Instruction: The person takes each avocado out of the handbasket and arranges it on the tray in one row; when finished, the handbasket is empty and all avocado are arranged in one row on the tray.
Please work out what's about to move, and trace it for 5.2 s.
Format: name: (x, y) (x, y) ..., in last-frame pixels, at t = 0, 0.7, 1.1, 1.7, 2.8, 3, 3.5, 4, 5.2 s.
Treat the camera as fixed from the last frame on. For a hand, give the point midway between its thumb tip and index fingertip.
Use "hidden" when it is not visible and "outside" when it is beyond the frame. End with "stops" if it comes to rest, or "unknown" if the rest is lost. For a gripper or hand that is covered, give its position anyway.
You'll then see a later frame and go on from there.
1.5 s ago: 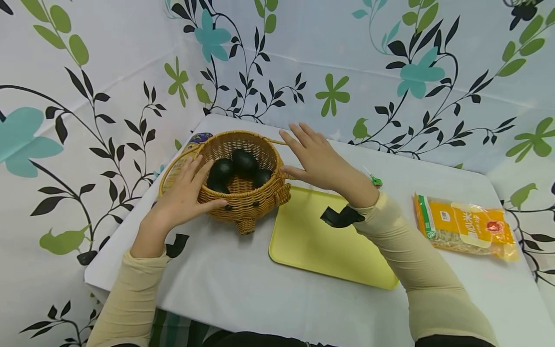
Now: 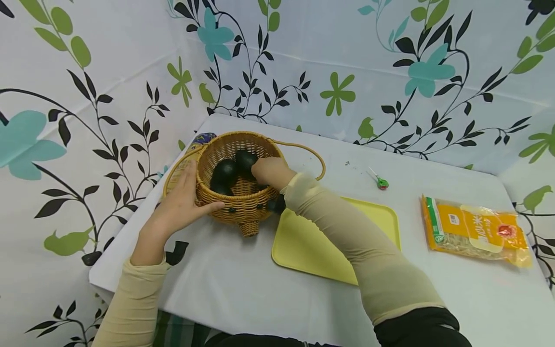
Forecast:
dark green avocado: hidden hidden (256, 185) (254, 186) (247, 182) (243, 178) (237, 169) (272, 145) (324, 168)
right hand: (259, 182) (260, 184) (251, 179) (255, 185) (243, 180) (238, 175) (234, 166) (266, 145) (318, 165)

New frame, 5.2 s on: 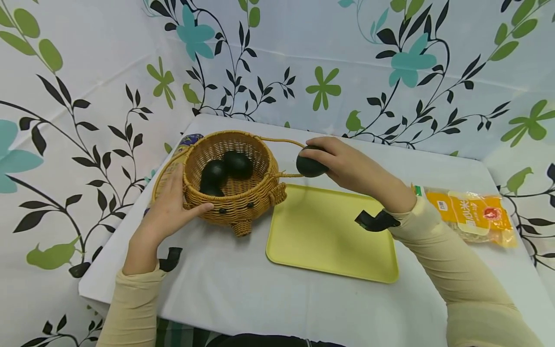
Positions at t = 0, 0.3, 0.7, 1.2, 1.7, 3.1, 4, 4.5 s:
dark green avocado: (311, 163) (312, 168) (312, 173) (311, 179) (309, 183) (298, 201) (289, 195) (287, 197)
right hand: (306, 161) (307, 166) (307, 173) (305, 178) (303, 181) (291, 200) (286, 188) (297, 190)

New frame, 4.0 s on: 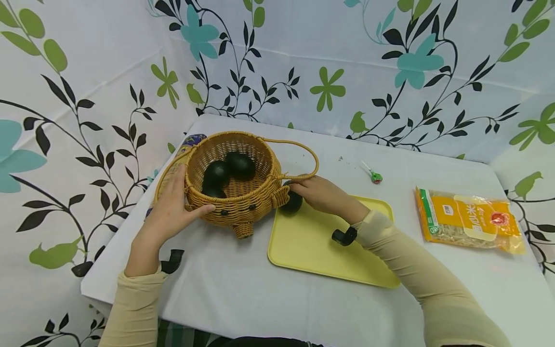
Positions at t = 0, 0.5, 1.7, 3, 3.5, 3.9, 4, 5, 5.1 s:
right hand: (289, 190) (300, 192) (288, 154) (226, 148) (228, 162) (234, 168) stops

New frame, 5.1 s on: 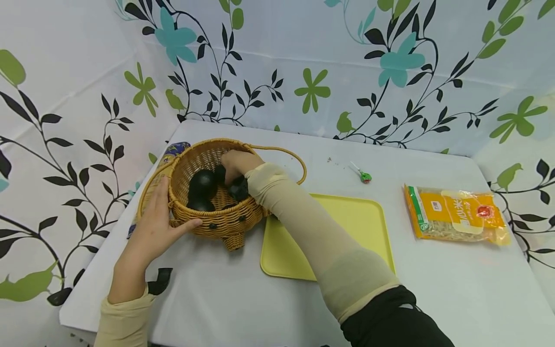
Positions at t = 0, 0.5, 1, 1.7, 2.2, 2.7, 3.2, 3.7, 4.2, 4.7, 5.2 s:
dark green avocado: (223, 174) (220, 170) (213, 162) (224, 148) (275, 136) (322, 138) (331, 137) (341, 142) (344, 148) (341, 155) (340, 159)
right hand: (224, 179) (221, 174) (211, 165) (220, 149) (266, 135) (312, 134) (322, 133) (333, 138) (335, 144) (333, 150) (330, 155)

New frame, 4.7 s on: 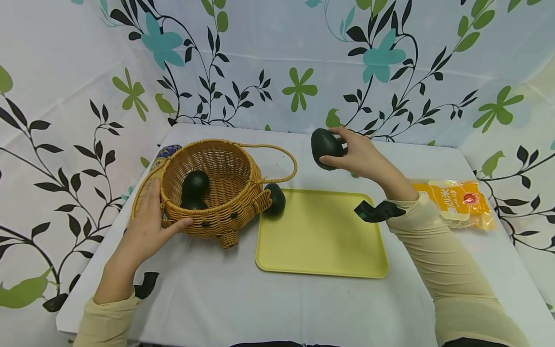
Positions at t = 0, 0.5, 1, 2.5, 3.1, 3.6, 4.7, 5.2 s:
dark green avocado: (327, 148) (326, 153) (324, 158) (310, 179) (310, 183) (307, 186) (302, 194) (299, 195)
right hand: (320, 145) (318, 150) (316, 154) (302, 175) (302, 179) (299, 182) (293, 190) (292, 191)

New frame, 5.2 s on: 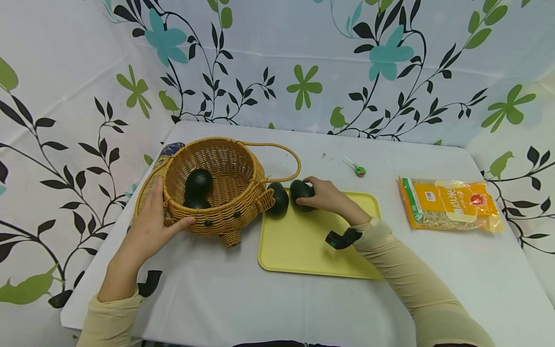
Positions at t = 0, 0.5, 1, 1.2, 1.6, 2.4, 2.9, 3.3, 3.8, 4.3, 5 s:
right hand: (295, 190) (296, 185) (302, 182) (304, 181) (307, 177) (310, 162) (309, 154) (295, 143) (265, 137) (228, 143) (210, 175)

